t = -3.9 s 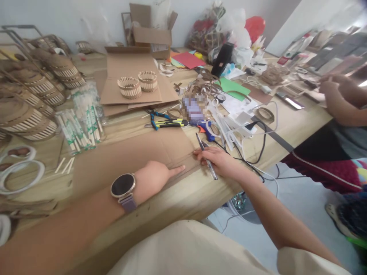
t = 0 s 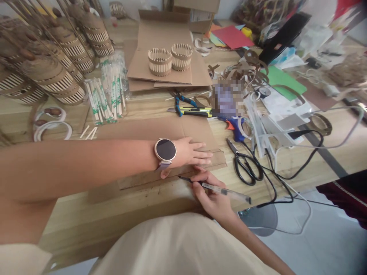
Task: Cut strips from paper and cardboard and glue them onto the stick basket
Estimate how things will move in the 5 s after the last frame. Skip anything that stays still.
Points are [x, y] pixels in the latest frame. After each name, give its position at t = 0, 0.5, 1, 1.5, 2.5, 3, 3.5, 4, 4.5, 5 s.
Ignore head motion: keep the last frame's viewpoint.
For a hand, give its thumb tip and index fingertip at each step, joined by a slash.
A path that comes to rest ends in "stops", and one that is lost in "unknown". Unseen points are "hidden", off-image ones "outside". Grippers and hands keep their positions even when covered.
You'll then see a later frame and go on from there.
clear pen with black grip: [216, 189] [211, 187] [257, 176] [260, 181] [244, 181] [207, 182] [282, 174] [272, 172] [269, 172] [232, 178]
left hand: [162, 174]/[208, 165] [167, 173]/[209, 168] [170, 173]/[211, 167] [169, 173]/[210, 166] [162, 173]/[208, 167] [162, 172]/[208, 165] [165, 173]/[209, 166] [164, 173]/[208, 167] [166, 174]/[208, 167] [161, 170]/[206, 168]
right hand: [194, 182]/[192, 185] [190, 180]/[189, 185] [229, 167]/[227, 168] [231, 171]/[229, 173] [219, 173]/[216, 176] [191, 178]/[188, 183] [252, 162]/[250, 163] [245, 163]/[243, 165] [243, 164]/[241, 167] [221, 167]/[213, 162]

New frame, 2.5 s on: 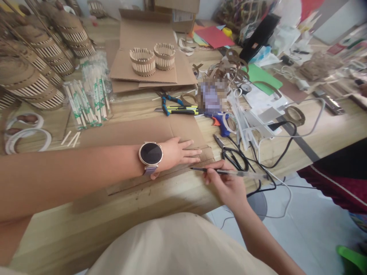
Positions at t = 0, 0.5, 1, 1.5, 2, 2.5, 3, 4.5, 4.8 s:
clear pen with black grip: [229, 173] [195, 177] [262, 163] [253, 162] [251, 163] [219, 171] [219, 170] [136, 199] [133, 200]
long cardboard strip: [163, 173] [162, 173] [162, 174] [162, 173] [163, 173] [164, 170] [163, 167] [167, 167] [167, 167]
left hand: [153, 174]/[198, 163] [153, 173]/[197, 162] [156, 173]/[198, 162] [156, 174]/[198, 163] [157, 174]/[198, 163] [152, 171]/[196, 164] [130, 182]/[165, 176] [120, 175]/[152, 181] [119, 173]/[152, 181]
right hand: [207, 168]/[204, 171] [180, 175]/[178, 181] [236, 155]/[235, 156] [230, 156]/[229, 159] [228, 157]/[227, 160] [209, 162]/[201, 158] [208, 162]/[203, 158] [118, 203]/[107, 206] [113, 204]/[104, 208]

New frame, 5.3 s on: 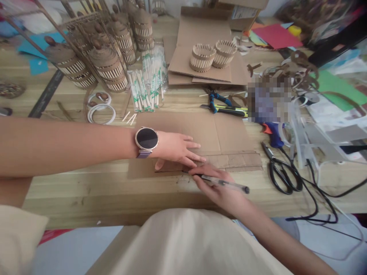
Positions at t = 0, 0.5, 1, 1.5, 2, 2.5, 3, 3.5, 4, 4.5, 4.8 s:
clear pen with black grip: [217, 181] [291, 185] [187, 186] [180, 185] [191, 188] [184, 186] [293, 180] [244, 168] [253, 162] [239, 172] [256, 165]
long cardboard strip: [208, 162] [208, 163] [210, 162] [208, 162] [209, 162] [209, 162] [208, 162] [197, 161] [194, 152] [195, 159] [200, 159]
left hand: [159, 158]/[192, 171] [162, 159]/[190, 172] [166, 157]/[190, 172] [164, 156]/[189, 172] [166, 158]/[189, 173] [162, 157]/[190, 172] [163, 159]/[190, 173] [155, 161]/[181, 148] [137, 175]/[135, 168] [161, 168]/[164, 160] [160, 168]/[162, 161]
right hand: [196, 176]/[189, 176] [245, 173]/[240, 172] [174, 183]/[166, 182] [167, 180]/[159, 181] [175, 184]/[167, 183] [172, 182]/[165, 182] [252, 179]/[249, 178] [231, 167]/[227, 165] [238, 154]/[228, 157] [224, 167]/[215, 164] [241, 162]/[230, 159]

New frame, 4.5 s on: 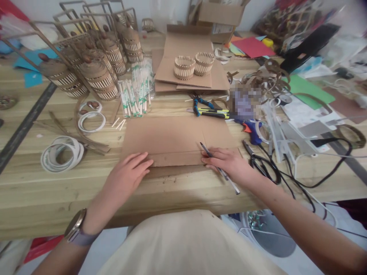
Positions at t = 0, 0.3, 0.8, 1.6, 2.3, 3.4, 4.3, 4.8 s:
clear pen with black grip: [220, 169] [236, 161] [239, 162] [247, 164] [246, 163] [250, 161] [247, 178] [239, 175]
long cardboard strip: [180, 159] [185, 158] [184, 160] [189, 160] [191, 160] [190, 165] stops
left hand: [147, 168]/[151, 162] [146, 169]/[150, 163] [145, 174]/[148, 168] [148, 175]/[153, 170] [186, 160]/[204, 164] [192, 153]/[223, 161] [198, 155]/[223, 163] [202, 156]/[218, 164]
right hand: [207, 165]/[199, 163] [222, 159]/[213, 157] [229, 159]/[218, 157] [236, 160]/[226, 159] [235, 160]/[225, 158] [242, 157]/[230, 152] [219, 170]/[218, 170] [213, 169]/[213, 170]

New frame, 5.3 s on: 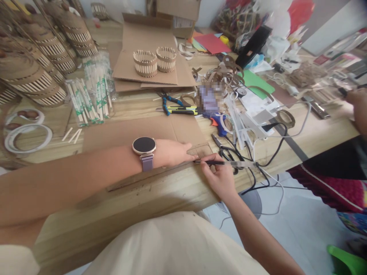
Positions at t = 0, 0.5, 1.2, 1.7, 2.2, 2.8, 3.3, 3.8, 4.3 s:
clear pen with black grip: [226, 163] [222, 164] [227, 163] [231, 162] [174, 179] [186, 171] [223, 163] [182, 176] [157, 183]
long cardboard strip: [162, 170] [163, 170] [162, 168] [161, 164] [163, 165] [163, 164] [163, 165] [158, 165] [138, 171]
left hand: [176, 156]/[195, 160] [171, 157]/[193, 160] [172, 161]/[187, 163] [142, 167]/[166, 166] [145, 168]/[157, 174] [142, 167]/[163, 171] [142, 166]/[167, 167] [127, 178]/[144, 170] [92, 192]/[111, 180]
right hand: [202, 161]/[201, 163] [200, 162]/[198, 165] [206, 153]/[206, 150] [203, 154]/[203, 152] [150, 182]/[149, 184] [163, 175]/[162, 175] [193, 163]/[193, 165] [169, 168]/[165, 166] [143, 175]/[138, 174]

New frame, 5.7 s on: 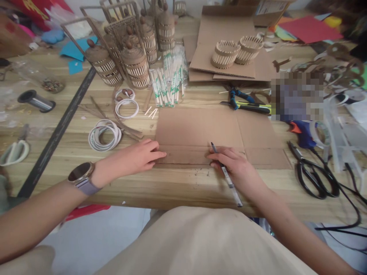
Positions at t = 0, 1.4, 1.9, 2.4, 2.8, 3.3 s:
clear pen with black grip: [226, 174] [182, 165] [177, 166] [183, 166] [214, 165] [257, 154]
right hand: [213, 161]/[207, 159] [163, 168]/[158, 168] [159, 166]/[156, 167] [166, 166]/[163, 168] [189, 166]/[187, 167] [225, 159]/[227, 165]

